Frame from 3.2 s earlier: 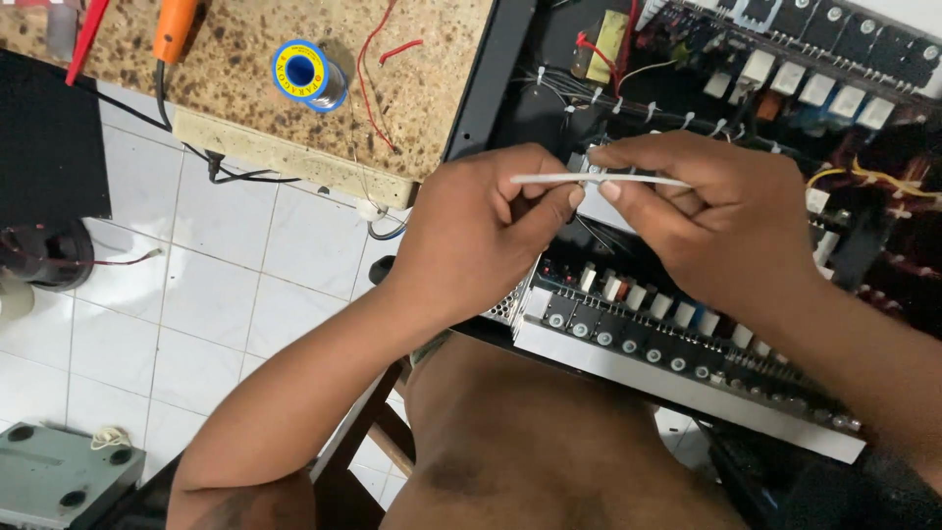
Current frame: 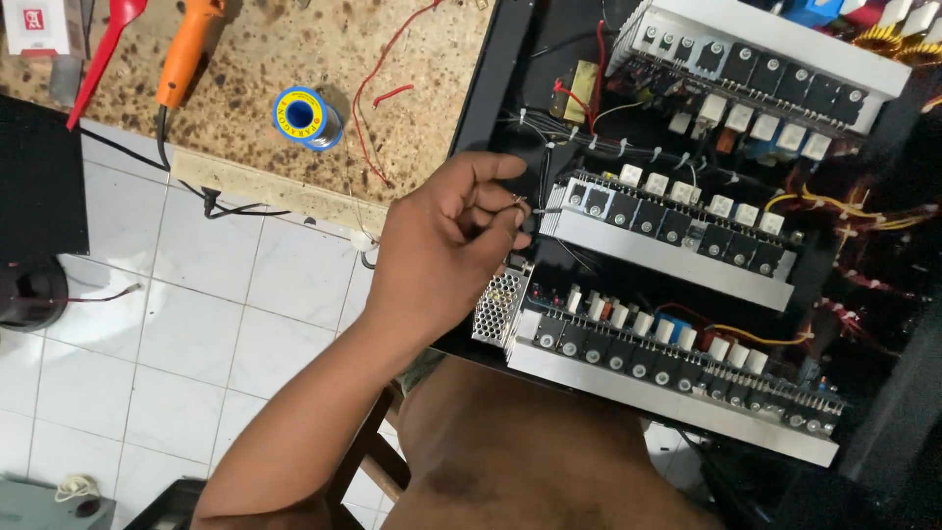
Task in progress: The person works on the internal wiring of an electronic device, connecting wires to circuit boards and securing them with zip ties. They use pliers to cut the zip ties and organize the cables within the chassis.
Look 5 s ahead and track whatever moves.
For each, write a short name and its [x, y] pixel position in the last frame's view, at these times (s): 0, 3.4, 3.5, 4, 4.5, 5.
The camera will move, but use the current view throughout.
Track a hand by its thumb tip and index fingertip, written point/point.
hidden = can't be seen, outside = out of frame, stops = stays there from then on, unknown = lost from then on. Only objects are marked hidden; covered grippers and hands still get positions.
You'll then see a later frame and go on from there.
green-handled cutting pliers: hidden [903, 298] [892, 314] [880, 225] [737, 237] [754, 227]
left hand: [519, 214]/[522, 171] [479, 267]/[461, 231] [471, 266]/[452, 237] [464, 269]/[442, 248] [457, 268]/[447, 255] [466, 262]/[456, 238]
right hand: [801, 246]/[780, 147] [868, 285]/[868, 250] [855, 302]/[855, 267] [811, 213]/[782, 204] [745, 248]/[694, 205] [756, 249]/[714, 197]

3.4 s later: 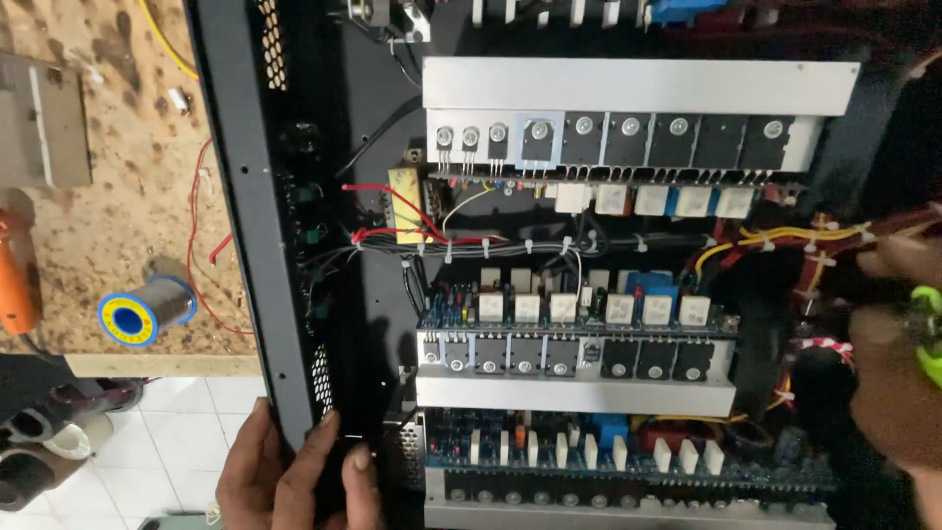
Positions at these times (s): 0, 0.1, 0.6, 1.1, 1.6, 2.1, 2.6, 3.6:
green-handled cutting pliers: [927, 327] [917, 342] [841, 339] [663, 336] [686, 313] [687, 295] [672, 305] [723, 284]
left hand: [361, 448]/[328, 418] [357, 444]/[328, 414] [361, 431]/[336, 404] [352, 432]/[346, 408] [355, 433]/[341, 401] [463, 502]/[444, 379] [614, 393]/[590, 218] [599, 377]/[568, 250]
right hand: [880, 307]/[875, 260] [866, 323]/[863, 275] [749, 308]/[709, 297] [678, 346]/[604, 297] [695, 340]/[631, 276] [672, 330]/[640, 265] [663, 331]/[628, 281] [645, 289]/[690, 283]

